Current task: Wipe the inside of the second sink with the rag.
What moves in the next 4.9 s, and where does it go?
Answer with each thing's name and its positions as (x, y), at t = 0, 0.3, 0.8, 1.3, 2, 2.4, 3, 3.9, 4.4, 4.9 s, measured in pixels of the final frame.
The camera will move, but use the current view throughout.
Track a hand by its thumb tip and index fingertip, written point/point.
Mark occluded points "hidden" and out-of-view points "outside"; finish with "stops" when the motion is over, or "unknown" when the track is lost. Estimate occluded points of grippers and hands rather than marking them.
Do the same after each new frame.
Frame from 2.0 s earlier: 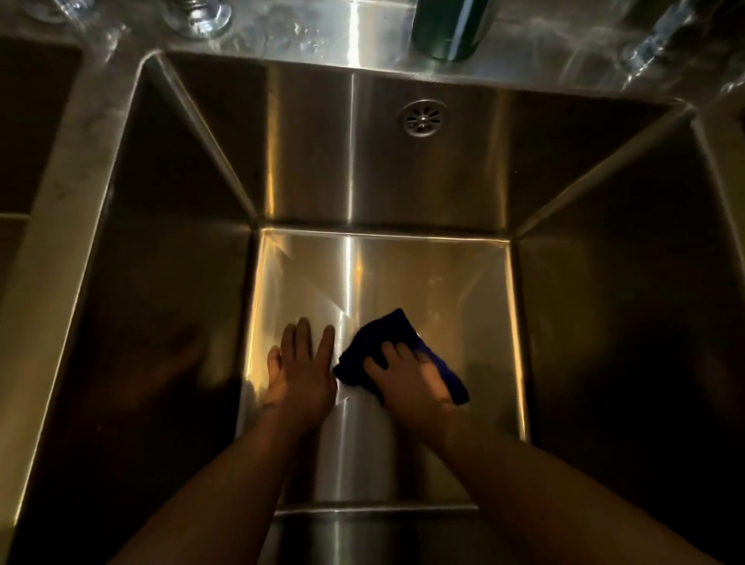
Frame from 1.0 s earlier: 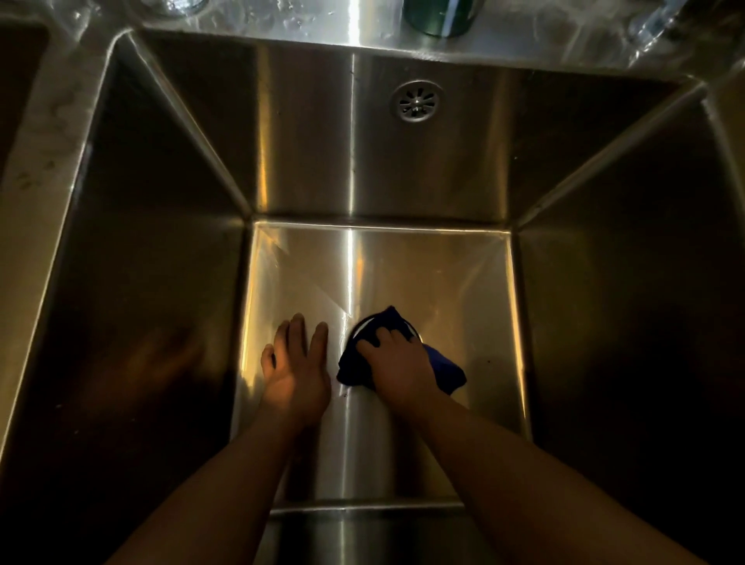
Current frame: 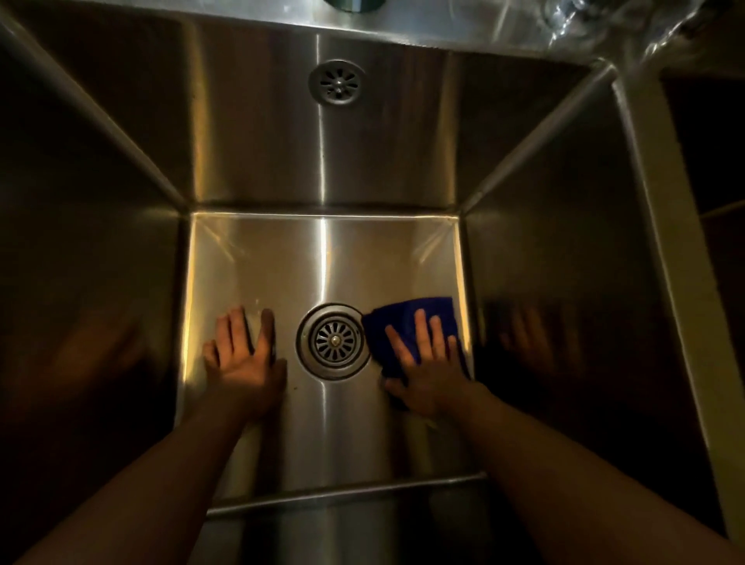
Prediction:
dark blue rag: (412, 335) (407, 425) (421, 310) (404, 367) (292, 374) (340, 261) (310, 270) (241, 449) (244, 460) (247, 472)
left hand: (283, 359)/(263, 310) (278, 353)/(261, 317) (271, 354)/(257, 320) (258, 350)/(255, 316) (237, 321)/(228, 291) (245, 337)/(232, 301) (341, 310)/(340, 262) (284, 502)/(259, 435) unknown
right hand: (384, 378)/(392, 324) (400, 482)/(380, 423) (399, 334)/(409, 284) (396, 422)/(383, 358) (263, 419)/(242, 383) (316, 278)/(323, 236) (391, 306)/(402, 264) (402, 367)/(416, 317) (412, 363)/(422, 334) (403, 355)/(409, 346)

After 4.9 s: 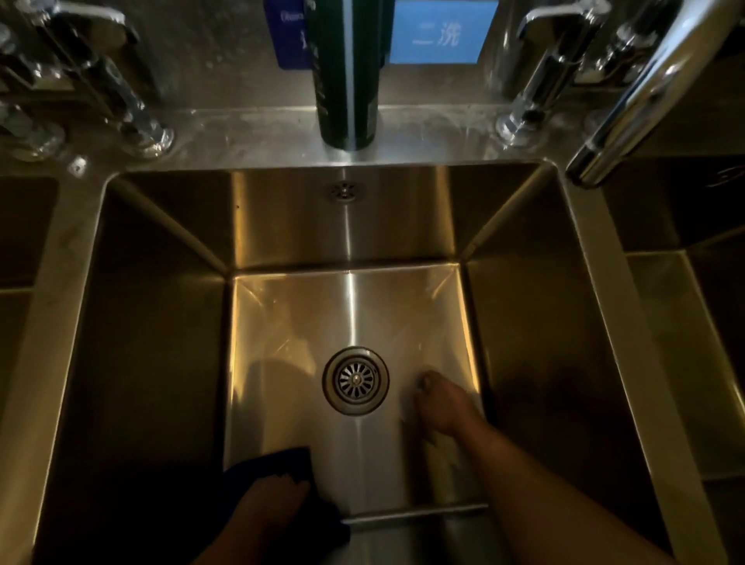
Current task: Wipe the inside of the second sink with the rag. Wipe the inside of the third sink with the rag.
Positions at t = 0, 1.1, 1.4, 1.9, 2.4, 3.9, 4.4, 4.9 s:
dark blue rag: (285, 495) (334, 480) (381, 431) (671, 435) outside (693, 344) (694, 361) (706, 409)
left hand: (299, 485)/(300, 471) (334, 492)/(324, 469) (382, 453)/(364, 430) (608, 422)/(540, 358) outside (609, 348)/(583, 313) (592, 358)/(568, 323) (581, 360)/(555, 326)
right hand: (416, 388)/(422, 379) (394, 389)/(403, 388) (400, 395)/(390, 399) (713, 463)/(660, 371) outside (659, 353)/(667, 317) (660, 386)/(662, 346) (701, 462)/(682, 404)

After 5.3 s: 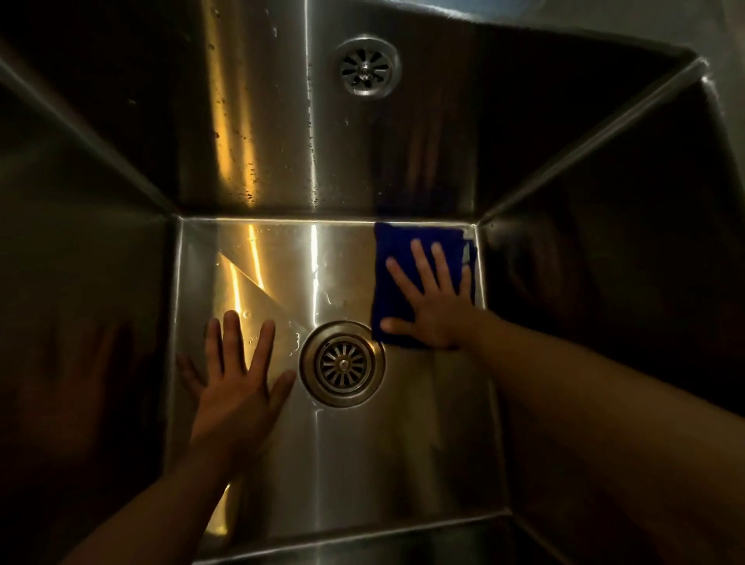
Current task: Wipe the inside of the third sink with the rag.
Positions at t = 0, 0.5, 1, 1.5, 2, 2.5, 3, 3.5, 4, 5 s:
dark blue rag: (424, 282) (427, 309) (426, 466) (423, 462) (358, 464) (226, 471) (223, 471) (240, 273) (254, 273) (423, 289)
left hand: (289, 369)/(266, 322) (291, 371)/(267, 321) (365, 404)/(353, 346) (447, 499)/(469, 436) (371, 501)/(400, 439) (221, 519)/(264, 440) (245, 529)/(247, 441) (270, 303)/(267, 235) (290, 303)/(280, 237) (263, 297)/(246, 251)
right hand: (380, 324)/(391, 256) (384, 352)/(398, 287) (400, 533)/(387, 456) (418, 360)/(421, 294) (414, 365)/(415, 295) (417, 368)/(417, 296) (418, 368)/(418, 299) (419, 368)/(418, 300) (417, 368)/(425, 296) (387, 298)/(398, 248)

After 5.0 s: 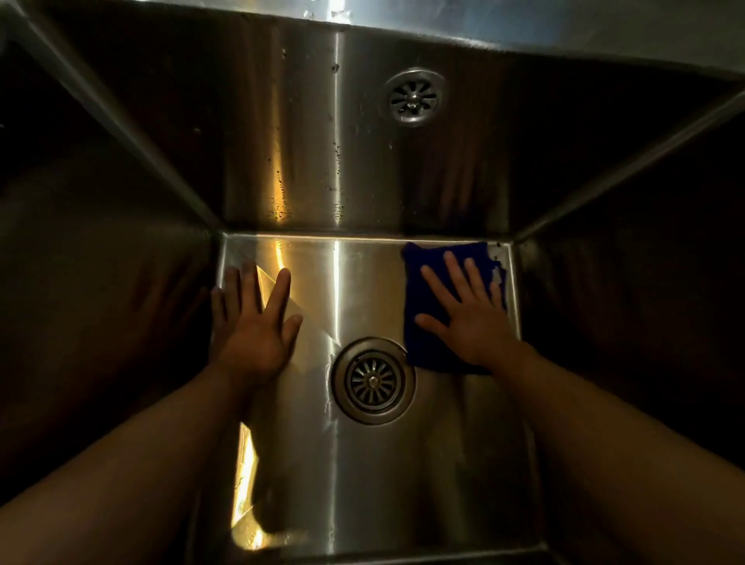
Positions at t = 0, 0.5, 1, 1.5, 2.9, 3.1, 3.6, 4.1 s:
dark blue rag: (454, 306) (480, 370) (472, 473) (454, 474) (289, 373) (292, 369) (288, 281) (401, 298)
left hand: (298, 311)/(282, 266) (315, 314)/(301, 259) (315, 315)/(300, 261) (314, 314)/(301, 259) (309, 370)/(280, 318) (317, 382)/(286, 330) (314, 278)/(287, 235) (427, 304)/(418, 253)
right hand: (418, 315)/(429, 265) (437, 380)/(453, 326) outside/(445, 443) (430, 559)/(418, 449) (362, 389)/(373, 334) (442, 395)/(468, 349) stops

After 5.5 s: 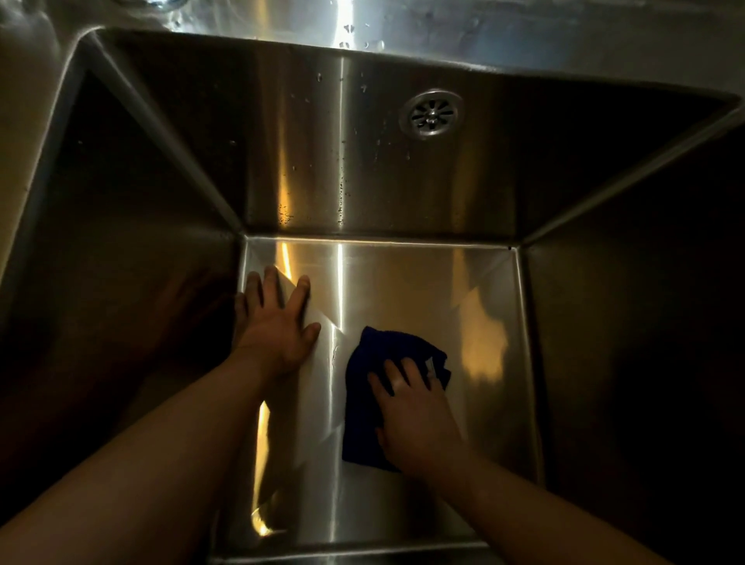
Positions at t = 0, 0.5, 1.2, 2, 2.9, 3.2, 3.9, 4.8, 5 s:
dark blue rag: (393, 394) (389, 387) (407, 378) (322, 393) (312, 433) (293, 477) (310, 279) (491, 292) (496, 316)
left hand: (319, 319)/(304, 269) (318, 319)/(303, 269) (320, 318)/(303, 269) (272, 329)/(257, 306) (325, 457)/(300, 391) (304, 530)/(288, 442) (340, 288)/(288, 240) (282, 292)/(274, 280) (280, 306)/(271, 290)
right hand: (374, 423)/(370, 363) (374, 394)/(375, 367) (385, 405)/(378, 384) (330, 402)/(334, 344) (463, 401)/(483, 348) (459, 409)/(485, 349) (465, 388)/(481, 347) (471, 316)/(480, 270) (471, 345)/(477, 294)

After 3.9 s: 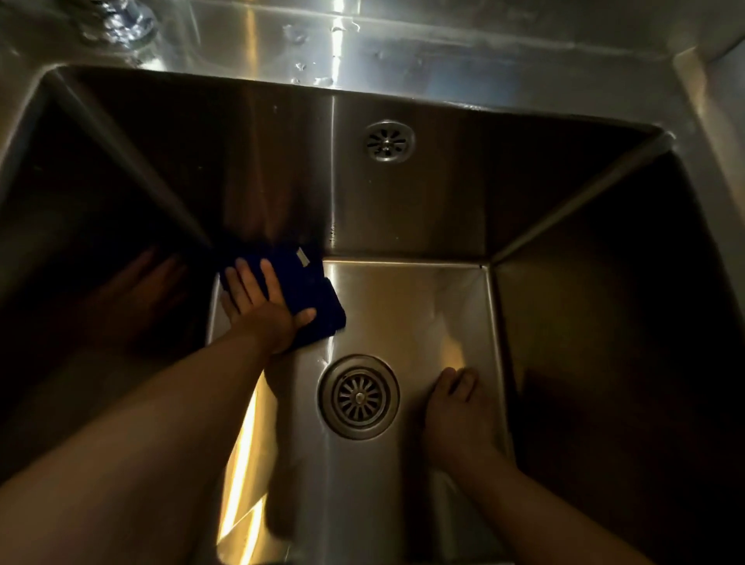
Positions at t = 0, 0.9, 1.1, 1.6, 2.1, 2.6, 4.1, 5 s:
dark blue rag: (284, 298) (462, 310) (467, 333) (467, 484) (411, 499) (258, 502) (456, 394) (344, 508)
left hand: (314, 307)/(262, 260) (254, 311)/(246, 300) (251, 325)/(244, 310) (258, 359)/(256, 345) (242, 354)/(242, 343) (239, 322)/(239, 308) (298, 365)/(281, 318) (298, 403)/(286, 406)
right hand: (436, 406)/(453, 363) (444, 333)/(452, 288) (444, 362)/(449, 312) (462, 514)/(457, 513) (381, 526)/(375, 514) outside/(197, 554) (435, 437)/(440, 369) (361, 550)/(340, 484)

